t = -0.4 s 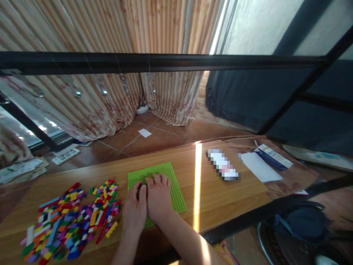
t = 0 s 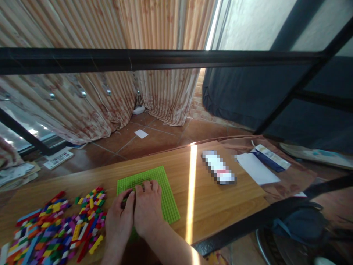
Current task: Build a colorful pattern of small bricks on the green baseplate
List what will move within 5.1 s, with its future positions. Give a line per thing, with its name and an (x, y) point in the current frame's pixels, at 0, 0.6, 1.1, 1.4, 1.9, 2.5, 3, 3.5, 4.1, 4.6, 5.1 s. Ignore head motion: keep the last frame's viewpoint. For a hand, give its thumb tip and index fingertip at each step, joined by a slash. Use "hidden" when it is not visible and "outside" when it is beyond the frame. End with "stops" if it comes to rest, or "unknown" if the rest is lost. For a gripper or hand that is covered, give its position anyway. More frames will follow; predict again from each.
long red brick: (84, 249) (84, 249) (84, 249) (84, 249) (84, 249) (85, 235) (86, 225) (87, 227) (96, 218) (101, 205) (101, 209)
left hand: (132, 193)/(133, 191) (133, 193)/(133, 193) (131, 196)/(135, 191) (117, 201)/(120, 195) (84, 231)/(81, 232) (93, 235)/(91, 234) (78, 235)/(83, 230) (89, 233)/(94, 228) (93, 229)/(101, 220) (103, 215)/(105, 211) (108, 212)/(112, 211)
right hand: (137, 192)/(135, 194) (137, 193)/(134, 194) (137, 201)/(134, 195) (134, 203)/(138, 193) (135, 203)/(140, 192) (134, 204)/(139, 192) (134, 203)/(140, 192) (134, 203)/(139, 192) (132, 205)/(137, 193) (123, 202)/(127, 193) (107, 215)/(112, 220)

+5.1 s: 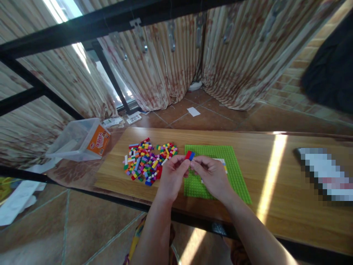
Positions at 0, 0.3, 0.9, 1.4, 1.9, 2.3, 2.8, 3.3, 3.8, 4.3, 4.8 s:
long red brick: (188, 155) (183, 158) (163, 155) (174, 158) (168, 156) (172, 158) (181, 161) (218, 164) (219, 174) (218, 173) (220, 170)
blue brick: (192, 156) (187, 158) (167, 154) (178, 159) (178, 159) (174, 163) hidden hidden hidden hidden hidden
left hand: (191, 160)/(190, 162) (187, 162)/(185, 166) (169, 159)/(167, 161) (178, 162)/(180, 166) (173, 158)/(170, 163) (173, 161)/(172, 158) (179, 160)/(179, 163) (192, 166)/(194, 168) (201, 168)/(203, 168) (206, 169)/(201, 158) (213, 170)/(203, 157)
right hand: (189, 162)/(188, 168) (186, 164)/(186, 171) (177, 168)/(173, 168) (179, 158)/(177, 164) (176, 161)/(176, 166) (178, 165)/(172, 163) (182, 164)/(178, 159) (222, 169)/(220, 166) (229, 177)/(226, 176) (227, 174)/(225, 175) (224, 173)/(225, 174)

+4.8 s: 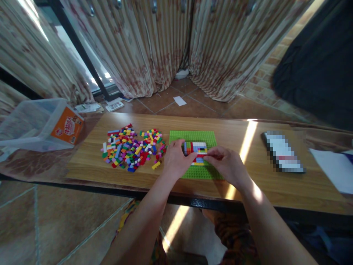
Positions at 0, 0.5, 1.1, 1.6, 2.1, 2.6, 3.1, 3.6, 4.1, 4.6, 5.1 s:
yellow brick: (156, 165) (156, 165) (156, 165) (156, 165) (156, 165) (155, 168) (158, 160) (190, 155) (201, 159) (203, 157) (204, 156)
left hand: (195, 153)/(186, 142) (195, 153)/(186, 142) (186, 147)/(182, 141) (166, 139)/(166, 138) (137, 136)/(137, 134) (126, 137)/(127, 135) (143, 139)/(144, 138) (190, 154)/(192, 155) (193, 156)/(195, 156) (197, 155)/(191, 145) (197, 155)/(192, 145)
right hand: (205, 156)/(206, 156) (204, 153)/(206, 154) (208, 148)/(206, 154) (208, 146)/(205, 153) (196, 150)/(194, 151) (157, 168)/(153, 167) (164, 162)/(158, 161) (193, 155)/(191, 154) (206, 158)/(204, 161) (206, 156)/(207, 158) (205, 155)/(206, 157)

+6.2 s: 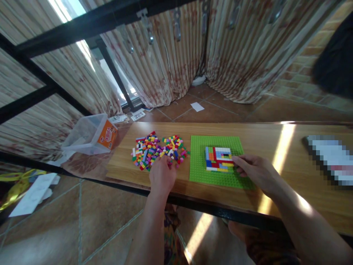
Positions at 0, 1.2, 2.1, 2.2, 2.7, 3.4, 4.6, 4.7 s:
long red brick: hidden (195, 156) (221, 151) (221, 154) (231, 151) (222, 162) (180, 156) (178, 164)
long pale blue brick: hidden hidden hidden hidden hidden (184, 147) (161, 147) (166, 146)
left hand: (170, 163)/(172, 161) (191, 157)/(194, 157) (142, 158)/(141, 156) (142, 158)/(141, 155) (143, 155)/(142, 153) (190, 155)/(187, 155) (166, 151)/(162, 154) (169, 152)/(164, 155)
right hand: (230, 157)/(229, 162) (237, 153)/(233, 151) (226, 156)/(224, 154) (228, 155)/(226, 153) (239, 152)/(238, 150) (224, 150)/(219, 156) (175, 157)/(174, 157) (178, 156)/(175, 155)

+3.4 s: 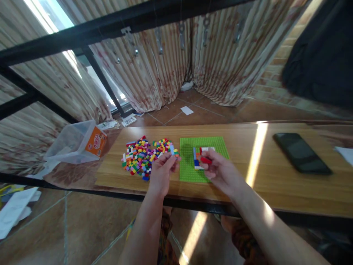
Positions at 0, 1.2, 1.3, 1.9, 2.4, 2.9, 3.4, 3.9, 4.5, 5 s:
long red brick: (206, 160) (170, 158) (169, 166) (216, 177) (228, 178) (227, 179) (226, 175) (224, 173) stops
long pale blue brick: (172, 149) (151, 151) (156, 150) (201, 164) (212, 160) stops
left hand: (178, 157)/(176, 157) (155, 155)/(152, 158) (158, 156)/(155, 158) (198, 166)/(198, 168) (208, 166)/(208, 169) (207, 165)/(208, 166) (206, 164)/(208, 166) (207, 162)/(206, 168) (206, 162)/(208, 165) (207, 162)/(209, 166)
right hand: (207, 150)/(204, 156) (165, 160)/(164, 160) (168, 159)/(165, 158) (206, 162)/(202, 163) (217, 163)/(215, 165) (217, 163)/(216, 164) (217, 162)/(217, 163) (213, 159)/(217, 163) stops

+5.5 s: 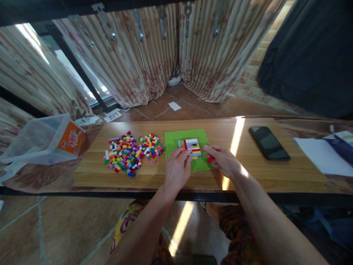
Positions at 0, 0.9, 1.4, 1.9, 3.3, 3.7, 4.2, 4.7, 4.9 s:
long red brick: (211, 159) (194, 154) (192, 156) (192, 156) (195, 157) stops
left hand: (190, 158)/(192, 153) (191, 158)/(193, 158) (186, 158)/(189, 159) (185, 155)/(180, 154) (182, 150)/(179, 150) (185, 155)/(184, 149) (165, 146)/(167, 141) (102, 145)/(109, 137) (108, 146)/(116, 143)
right hand: (203, 146)/(205, 153) (198, 156)/(197, 157) (199, 156)/(198, 157) (198, 155)/(199, 156) (201, 147)/(202, 155) (198, 148)/(199, 148) (201, 148)/(204, 145) unknown

